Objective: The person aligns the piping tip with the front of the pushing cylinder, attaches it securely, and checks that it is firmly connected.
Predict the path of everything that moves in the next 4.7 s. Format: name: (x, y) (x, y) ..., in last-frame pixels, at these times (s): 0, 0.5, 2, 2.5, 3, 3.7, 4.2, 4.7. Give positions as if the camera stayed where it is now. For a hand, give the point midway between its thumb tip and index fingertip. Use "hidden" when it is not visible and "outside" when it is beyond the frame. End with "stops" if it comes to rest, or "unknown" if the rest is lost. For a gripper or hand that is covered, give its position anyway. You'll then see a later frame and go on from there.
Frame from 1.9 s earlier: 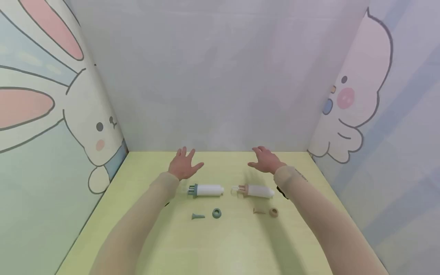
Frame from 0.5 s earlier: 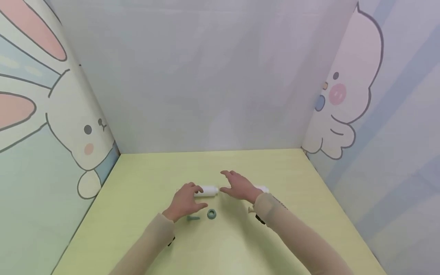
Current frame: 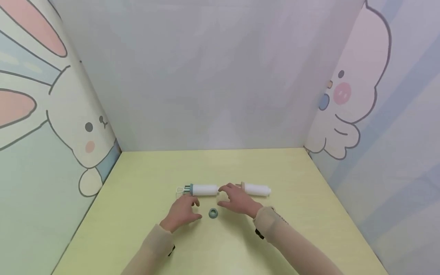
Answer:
teal piping tip: (194, 218) (194, 218) (209, 207) (213, 205) (217, 203) (222, 201) stops
teal coupler ring: (213, 213) (214, 212) (216, 204) (216, 203) (217, 202) (219, 202) stops
left hand: (199, 215) (194, 222) (207, 210) (212, 208) (215, 207) (216, 205) (217, 205) (219, 203)
right hand: (218, 200) (210, 217) (213, 208) (213, 208) (215, 207) (217, 206) stops

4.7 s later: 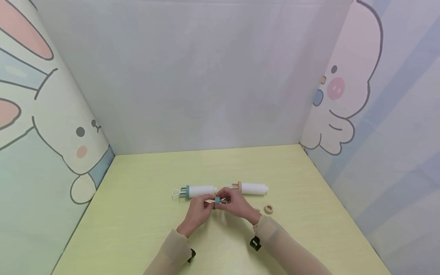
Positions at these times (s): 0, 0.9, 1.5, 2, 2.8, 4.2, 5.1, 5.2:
white piping cylinder with teal cap: (198, 191) (198, 191) (199, 192) (200, 192) (200, 193) (204, 197) stops
left hand: (216, 204) (214, 203) (201, 192) (202, 192) (202, 194) (207, 200) stops

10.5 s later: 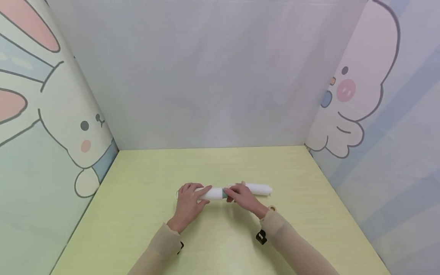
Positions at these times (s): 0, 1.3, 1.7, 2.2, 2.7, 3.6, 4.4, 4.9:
white piping cylinder with teal cap: (206, 194) (197, 199) (195, 199) stops
teal coupler ring: (225, 193) (215, 198) stops
left hand: (209, 198) (200, 202) (197, 201) (197, 201) (198, 201) (203, 195) (238, 199) (250, 208)
right hand: (224, 196) (214, 200) (211, 199) (211, 199) (214, 197) (231, 192) (254, 194) (266, 202)

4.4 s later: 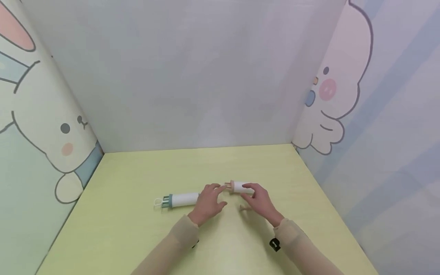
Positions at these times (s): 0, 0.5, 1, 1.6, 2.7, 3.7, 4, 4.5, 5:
pink piping tip: (245, 209) (245, 209) (245, 209) (245, 207) (244, 207) (242, 194) stops
pink coupler ring: (260, 208) (260, 208) (260, 208) (260, 207) (259, 206) (257, 194) (254, 192) (250, 190) (247, 190)
left hand: (226, 198) (238, 206) (240, 207) (242, 210) (242, 209) (238, 197) (235, 194) stops
right hand: (242, 193) (254, 200) (256, 208) (258, 211) (257, 208) (256, 197) (253, 194) (249, 192) (245, 193)

